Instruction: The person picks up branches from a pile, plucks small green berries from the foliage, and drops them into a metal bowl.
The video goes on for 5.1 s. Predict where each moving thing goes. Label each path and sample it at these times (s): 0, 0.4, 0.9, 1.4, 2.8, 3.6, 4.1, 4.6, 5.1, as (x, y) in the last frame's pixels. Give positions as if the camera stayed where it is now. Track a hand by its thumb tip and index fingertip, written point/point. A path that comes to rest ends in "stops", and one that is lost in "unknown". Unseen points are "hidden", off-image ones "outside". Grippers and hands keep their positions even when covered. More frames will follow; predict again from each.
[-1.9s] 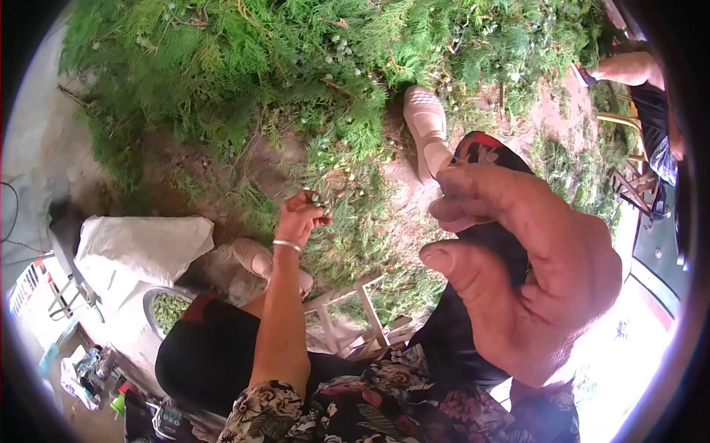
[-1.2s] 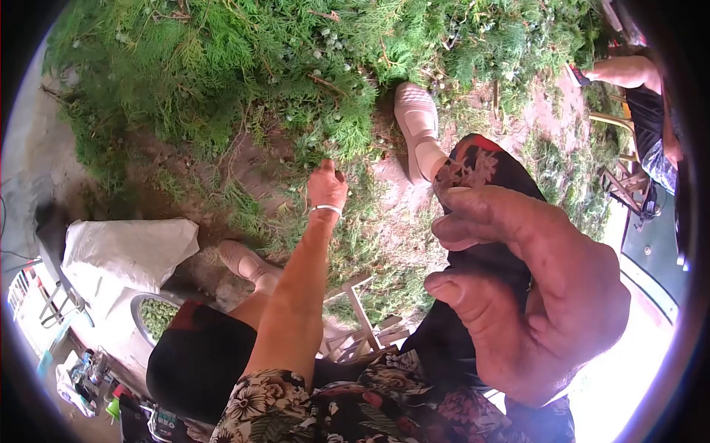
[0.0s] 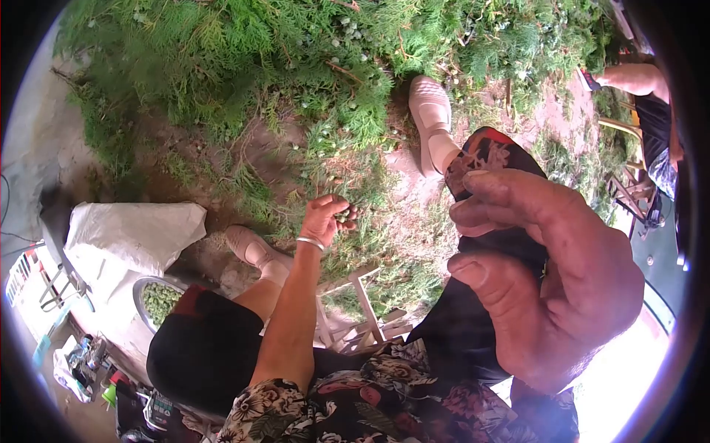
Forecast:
small leafy cypress sprig: hidden hidden hidden hidden hidden hidden (332, 236) (412, 407) (372, 304)
handful of green berries: (345, 214) (332, 176) (296, 179) (283, 191) (305, 192) (310, 214) (254, 285) (98, 298) (131, 423)
left hand: (346, 204)/(347, 205) (333, 173)/(326, 178) (304, 178)/(302, 177) (280, 176)/(281, 176) (314, 189)/(308, 190) (315, 199)/(310, 197) (249, 262)/(251, 233) (54, 260)/(45, 226) (83, 399)/(91, 406)
right hand: (430, 255)/(485, 172) (427, 271)/(480, 175) (421, 262)/(471, 178) (418, 262)/(467, 182) (436, 254)/(465, 184) (429, 248)/(437, 183) (383, 284)/(370, 207) (363, 400)/(390, 385) (469, 171)/(439, 138)

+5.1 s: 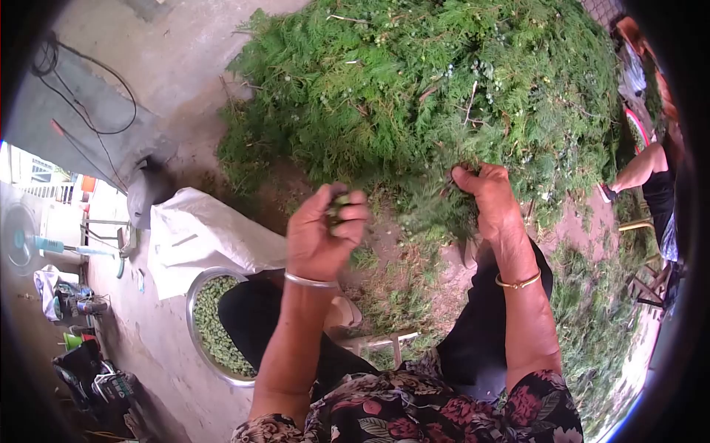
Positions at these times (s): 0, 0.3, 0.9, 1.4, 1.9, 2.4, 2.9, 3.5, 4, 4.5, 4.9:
small twig with berry cluster: hidden hidden hidden hidden (405, 222) (405, 222) (405, 222) (404, 221) (387, 176) (368, 171) (354, 179)
handful of green berries: (336, 209) (203, 268) hidden hidden hidden hidden hidden hidden hidden hidden hidden
handful of green berries: hidden hidden hidden hidden hidden hidden (388, 234) (398, 220) (370, 199) (345, 200) (327, 204)
left hand: (321, 188)/(339, 186) (196, 255)/(198, 249) (330, 229)/(323, 215) (393, 267)/(389, 264) (402, 262)/(398, 259) (396, 243)/(396, 241) (388, 234)/(388, 233) (401, 221)/(400, 219) (375, 180)/(376, 179) (352, 175)/(356, 178) (335, 181)/(340, 181)
right hand: (452, 169)/(450, 168) (474, 161)/(477, 161) (612, 278)/(617, 280) (470, 207)/(475, 185) (458, 211)/(473, 190) (452, 216)/(467, 194) (445, 216)/(460, 195) (450, 214)/(460, 193) (435, 203)/(439, 194) (382, 187)/(379, 178) (372, 176)/(365, 179)

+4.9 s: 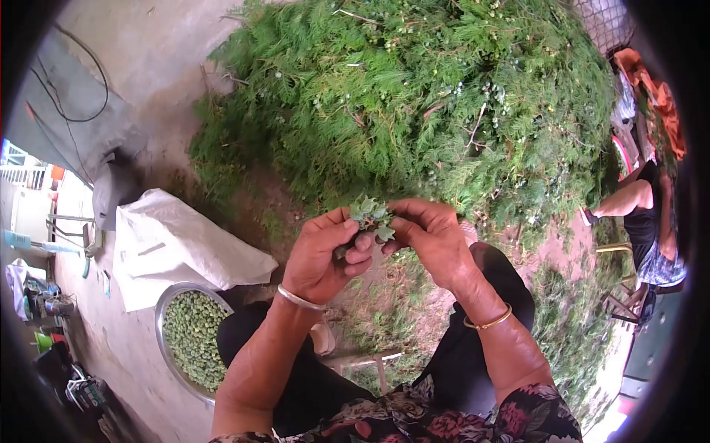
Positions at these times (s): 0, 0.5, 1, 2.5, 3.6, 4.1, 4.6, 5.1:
small twig with berry cluster: (373, 218) (363, 237) (376, 240) (388, 214) (399, 228) (422, 228) hidden hidden
handful of green berries: (342, 250) (326, 242) (311, 234) (355, 241) (371, 235) (394, 252) (233, 255) hidden
left hand: (353, 222)/(359, 221) (351, 228)/(355, 224) (314, 199)/(330, 203) (342, 206)/(359, 219) (395, 233)/(391, 228) (391, 245)/(400, 243) (215, 238)/(233, 230) (176, 340)/(168, 327)
right hand: (395, 216)/(386, 218) (388, 228)/(378, 229) (393, 231)/(392, 236) (410, 209)/(409, 214) (408, 216)/(408, 220) (431, 216)/(423, 227) (421, 312)/(419, 303) (440, 267)/(445, 258)

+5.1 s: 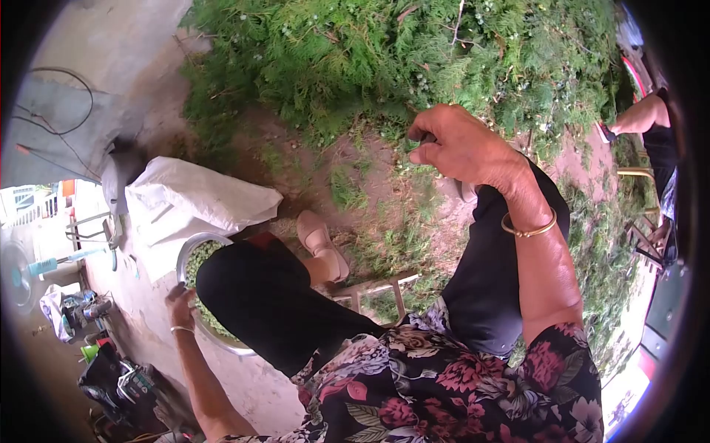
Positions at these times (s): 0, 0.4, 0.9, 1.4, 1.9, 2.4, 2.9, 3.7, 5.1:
handful of green berries: hidden hidden hidden (390, 173) (415, 141) hidden hidden (391, 133) (403, 160)
left hand: (188, 290)/(180, 280) (310, 151)/(308, 139) (410, 167)/(394, 156) (378, 155)/(392, 162) (349, 117)/(416, 118) (374, 128)/(427, 125) (420, 134)/(422, 134) (326, 116)/(393, 104) (408, 158)/(403, 160)
right hand: (418, 153)/(426, 144) (460, 157)/(465, 142) (446, 202)/(442, 182) (464, 188)/(462, 179) (424, 146)/(431, 129) (424, 141)/(440, 135) (427, 121)/(440, 133) (437, 128)/(429, 117) (445, 206)/(445, 197)

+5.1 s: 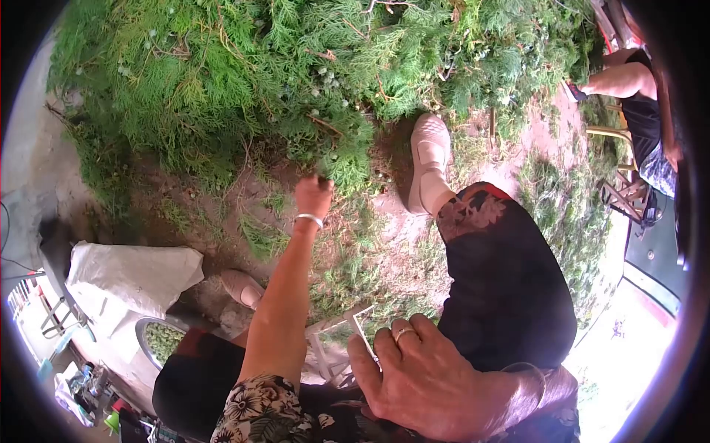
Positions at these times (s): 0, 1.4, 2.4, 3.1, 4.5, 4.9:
large cypress branch with berries: (328, 109) (328, 109) (328, 109) (328, 109) (245, 257) (243, 365)
handful of green berries: (324, 183) hidden (398, 189) hidden hidden hidden
left hand: (330, 180)/(324, 182) (378, 176)/(372, 172) (402, 190)/(402, 187) (329, 138)/(330, 139) (305, 442)/(314, 438) outside
right hand: (378, 378)/(378, 358) (411, 373)/(403, 335) (405, 376)/(397, 338) (404, 375)/(395, 345) (304, 374)/(343, 355) outside

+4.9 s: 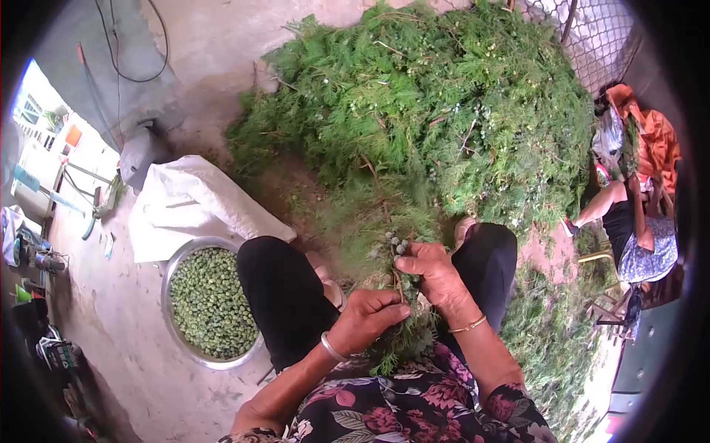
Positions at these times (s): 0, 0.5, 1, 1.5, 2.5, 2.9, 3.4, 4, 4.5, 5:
large cypress branch with berries: (386, 221) (385, 224) (424, 126) (368, 195) (333, 261) (329, 258) (333, 261) stops
left hand: (406, 310)/(398, 319) (373, 335)/(374, 337) (191, 287)/(177, 273) (199, 286)/(192, 290) (345, 307)/(333, 299) (330, 307)/(333, 306) (353, 321)/(351, 311) (317, 300)/(319, 302) (363, 311)/(353, 317) (349, 318)/(348, 323)
right hand: (397, 261)/(394, 256) (386, 281)/(388, 274) (455, 274)/(467, 275) (434, 311)/(440, 307) (383, 331)/(383, 326) (379, 331)/(384, 326) (381, 331)/(380, 326) (378, 330)/(371, 324) (382, 328)/(374, 323) (376, 337)/(366, 328)

